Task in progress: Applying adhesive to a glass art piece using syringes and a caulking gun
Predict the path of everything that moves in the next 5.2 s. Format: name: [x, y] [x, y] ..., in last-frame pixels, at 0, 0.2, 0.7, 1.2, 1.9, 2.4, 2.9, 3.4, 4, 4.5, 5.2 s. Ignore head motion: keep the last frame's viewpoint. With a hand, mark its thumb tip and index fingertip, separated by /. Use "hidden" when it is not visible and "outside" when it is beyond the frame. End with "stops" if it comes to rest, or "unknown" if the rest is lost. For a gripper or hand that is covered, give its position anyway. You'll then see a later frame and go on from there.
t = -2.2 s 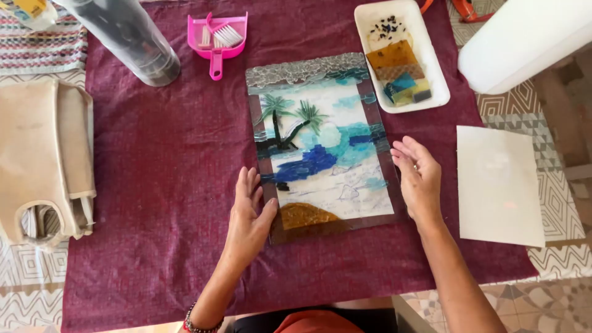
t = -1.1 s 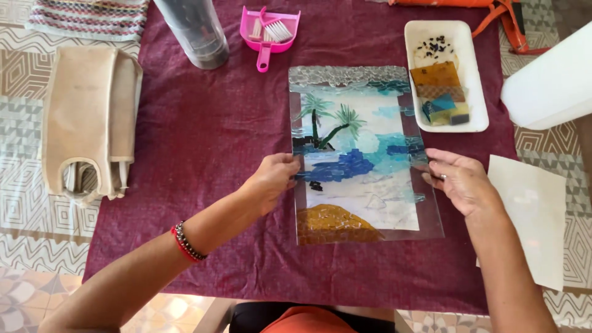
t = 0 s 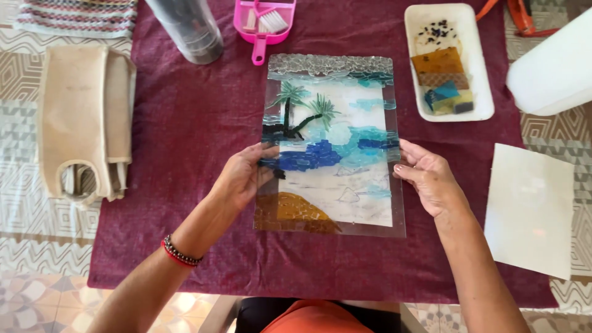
glass art panel with beach scene: [331, 142] [318, 144] [312, 144] stops
beige canvas bag: [86, 122] [86, 122] [86, 122] [86, 122] [86, 122] [86, 122] [86, 122] [86, 113] [109, 127] [92, 123] [100, 124]
small syringe with dark contents: hidden hidden hidden hidden hidden hidden hidden hidden hidden [148, 139] [188, 148]
left hand: [266, 148]/[268, 142] [245, 154]/[252, 147] [245, 131]/[248, 142] [239, 148]/[243, 150] [258, 177]/[241, 147] [265, 182]/[238, 148] [208, 187]/[210, 154] [104, 181]/[97, 174] [108, 116]/[107, 95] [71, 105]/[70, 89] [72, 109]/[67, 100]
right hand: [394, 170]/[397, 140] [380, 171]/[382, 139] [371, 172]/[372, 138] [372, 169]/[376, 138] [377, 162]/[391, 136] [380, 161]/[393, 137] [381, 158]/[390, 139] [283, 182]/[277, 154] [193, 194]/[185, 175] [153, 152]/[163, 149] [207, 165]/[214, 160]

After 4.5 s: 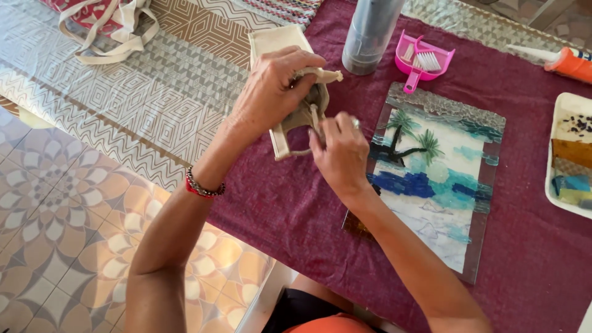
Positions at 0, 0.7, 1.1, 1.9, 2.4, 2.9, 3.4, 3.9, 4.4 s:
beige canvas bag: [287, 91] [287, 93] [287, 93] [286, 92] [287, 89] [287, 93] [272, 103] stops
small syringe with dark contents: [315, 118] [335, 138] [288, 160] [271, 150] [263, 151] [325, 225] [468, 264] [422, 275] [500, 268]
large syringe with white adhesive: hidden hidden hidden hidden hidden [327, 152] [401, 172] [412, 173] [354, 148]
thin wooden skewer: hidden hidden hidden hidden hidden [309, 125] [401, 140] [427, 142] [534, 204]
green syringe needle: hidden hidden hidden hidden hidden hidden [368, 138] [396, 128] [371, 116]
left hand: [317, 75]/[325, 63] [312, 78]/[314, 70] [315, 88]/[319, 76] [317, 98]/[323, 83] [310, 72]/[313, 65] [304, 67]/[307, 58] [279, 132]/[280, 126] [431, 192]/[435, 173] [350, 167]/[353, 138]
right hand: [312, 130]/[324, 131] [344, 159]/[350, 157] [304, 145]/[305, 149] [292, 121]/[292, 124] [289, 114]/[287, 118] [346, 178]/[352, 197] [437, 208]/[444, 241] [418, 218]/[430, 251] [518, 256]/[524, 276]

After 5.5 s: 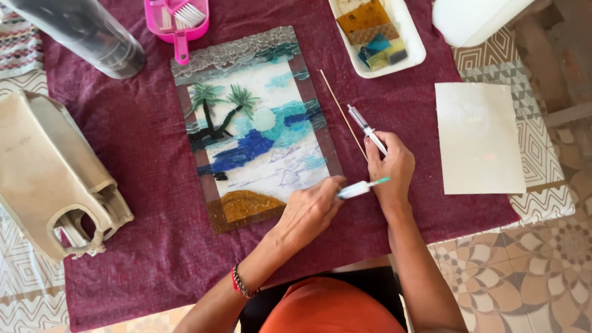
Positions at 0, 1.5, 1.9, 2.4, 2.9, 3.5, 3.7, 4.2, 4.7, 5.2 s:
small syringe with dark contents: [367, 130] hidden [142, 187] stops
large syringe with white adhesive: [348, 192] [140, 152] [204, 212] [201, 224] [187, 227] [172, 219] [175, 221] [269, 206] [266, 215] [268, 212]
green syringe needle: [382, 181] [133, 115] [207, 183] [181, 196] [159, 200] [148, 190] [148, 191] [252, 174] [226, 199] hidden
left hand: [342, 201]/[343, 185] [160, 162]/[143, 174] [204, 221]/[202, 225] [213, 227]/[208, 236] [215, 224]/[203, 236] [196, 222]/[190, 233] [198, 223]/[195, 218] [285, 236]/[272, 222] [226, 193]/[227, 175] [232, 193]/[236, 196]
right hand: [367, 138]/[374, 137] [317, 204]/[337, 150] [323, 203]/[340, 146] [332, 194]/[344, 141] [336, 180]/[343, 144] [330, 184]/[337, 151] [334, 173]/[342, 145] [262, 215]/[253, 203] [275, 219]/[259, 219] [280, 214]/[271, 218]

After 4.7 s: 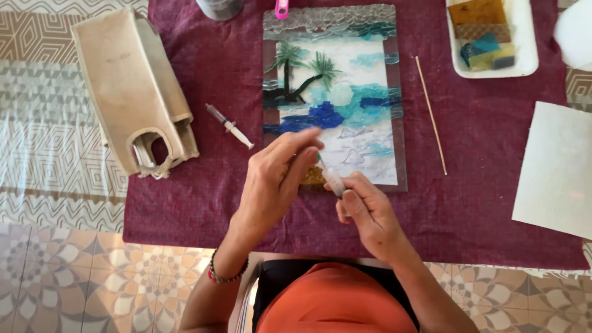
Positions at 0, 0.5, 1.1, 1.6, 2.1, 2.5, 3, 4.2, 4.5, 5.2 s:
large syringe with white adhesive: [337, 185] [341, 182] [340, 178] [341, 178] [358, 176] [352, 171] [347, 173] [450, 151] [466, 165] [515, 159]
green syringe needle: [318, 156] hidden hidden [308, 146] [275, 129] [258, 101] [235, 93] [242, 103] stops
left hand: [317, 151]/[322, 133] [316, 153]/[317, 158] [309, 146]/[313, 152] [306, 140]/[311, 148] [269, 115]/[273, 124] [253, 103]/[253, 101] [239, 105]/[230, 106] [412, 221]/[416, 227] [434, 205]/[442, 202] [414, 196]/[425, 185]
right hand: [346, 191]/[327, 187] [350, 189]/[337, 190] [351, 185]/[339, 186] [350, 183]/[338, 184] [365, 184]/[352, 182] [361, 180]/[347, 179] [355, 183]/[346, 174] [413, 195]/[448, 157] [458, 180]/[478, 172] outside/[576, 180]

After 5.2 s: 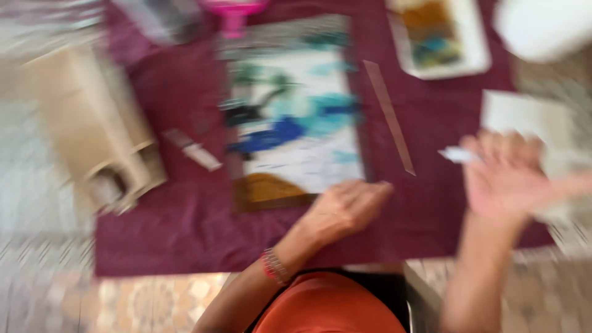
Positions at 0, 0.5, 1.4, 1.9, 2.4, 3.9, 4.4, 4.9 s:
large syringe with white adhesive: [467, 156] [580, 162] [566, 161] [563, 159] [555, 161] [551, 159] [503, 150] [366, 115]
left hand: [380, 201]/[388, 189] [388, 200]/[395, 193] [387, 199]/[395, 191] [387, 200]/[394, 193] [386, 198]/[395, 191] [387, 198]/[394, 192] [428, 198]/[440, 184] [370, 129]/[378, 121]
right hand: outside/[523, 171] outside outside outside/[591, 162] outside/[591, 162] outside/[591, 155] [587, 168]/[559, 152] [392, 181]/[395, 175]

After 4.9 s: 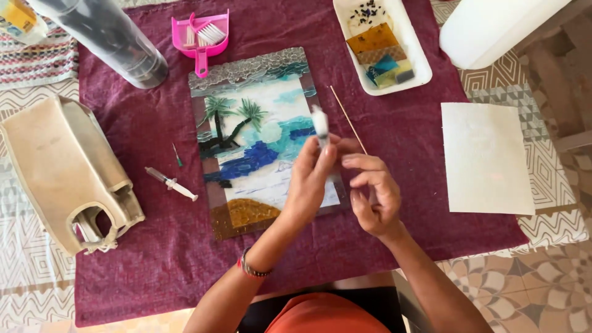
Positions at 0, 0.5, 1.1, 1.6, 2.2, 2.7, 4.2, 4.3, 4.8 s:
beige canvas bag: [70, 174] [70, 174] [70, 174] [70, 174] [70, 174] [70, 174] [70, 174] [70, 174] [85, 167]
large syringe with white adhesive: [323, 134] [327, 169] [328, 171] [326, 173] [325, 171] [318, 165] [295, 174] [272, 174] [115, 231]
thin wooden skewer: [350, 122] [350, 122] [350, 122] [350, 122] [350, 122] [350, 122] [321, 104] [289, 120] [175, 142]
left hand: [327, 147]/[335, 138] [317, 173]/[321, 158] [320, 176]/[323, 160] [322, 179]/[321, 163] [320, 177]/[319, 161] [314, 174]/[311, 156] [307, 178]/[302, 165] [285, 173]/[277, 168] [123, 247]/[114, 239]
right hand: [351, 193]/[354, 187] [343, 172]/[346, 158] [349, 163]/[348, 165] [354, 165]/[352, 174] [373, 155]/[366, 168] [410, 152]/[432, 120] [353, 155]/[349, 154] [329, 164]/[328, 158] [215, 178]/[203, 172]

